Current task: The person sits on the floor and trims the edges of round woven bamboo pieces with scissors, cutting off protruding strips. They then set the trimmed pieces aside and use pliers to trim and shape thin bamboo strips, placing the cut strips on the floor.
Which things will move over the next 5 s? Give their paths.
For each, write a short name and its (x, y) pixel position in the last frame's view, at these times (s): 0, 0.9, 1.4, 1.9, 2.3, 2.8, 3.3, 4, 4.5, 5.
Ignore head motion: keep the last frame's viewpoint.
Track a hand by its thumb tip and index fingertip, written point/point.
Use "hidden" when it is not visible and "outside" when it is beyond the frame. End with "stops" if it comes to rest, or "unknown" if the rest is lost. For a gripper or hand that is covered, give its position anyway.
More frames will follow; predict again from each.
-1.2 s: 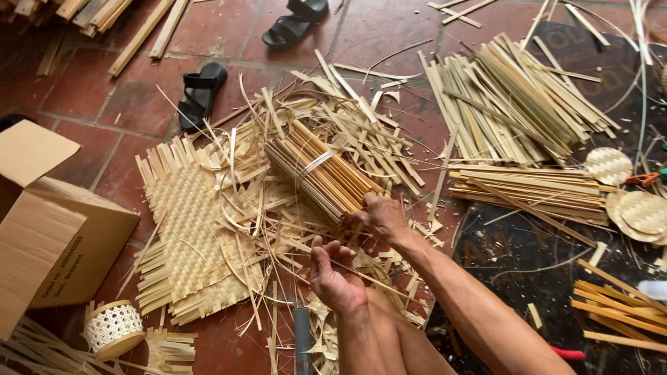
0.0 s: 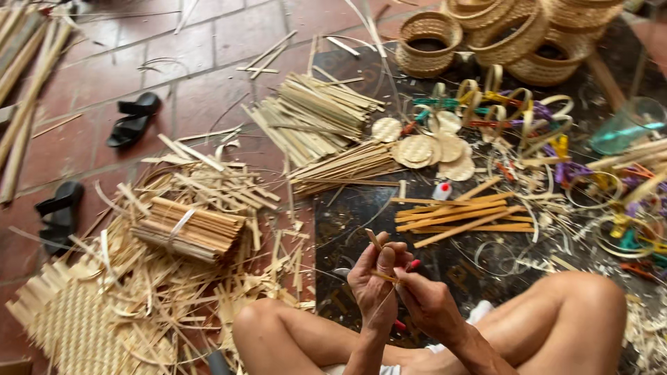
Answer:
thin flat bamboo strip: (381, 260) (411, 264) (434, 268) (438, 263) (319, 287) (278, 311) (289, 308) (293, 305) (325, 291) (397, 309)
red-handled cutting pliers: (388, 290) (388, 290) (388, 290) (388, 290) (388, 290) (351, 278) (371, 285) (367, 278) (372, 289) (391, 292)
left hand: (378, 249)/(380, 234) (441, 268)/(434, 255) (439, 269)/(437, 251) (450, 266)/(446, 250) (363, 258)/(359, 247) (322, 267)/(316, 266) (336, 273)/(332, 270) (337, 269)/(333, 271) (341, 268)/(350, 265) (378, 276)/(392, 281)
right hand: (400, 288)/(395, 271) (421, 279)/(424, 270) (413, 284)/(415, 276) (398, 285)/(401, 269) (376, 319)/(378, 264) (375, 299)/(371, 274) (372, 309)/(368, 272) (361, 293)/(368, 287) (368, 272)/(368, 249) (422, 271)/(412, 271)

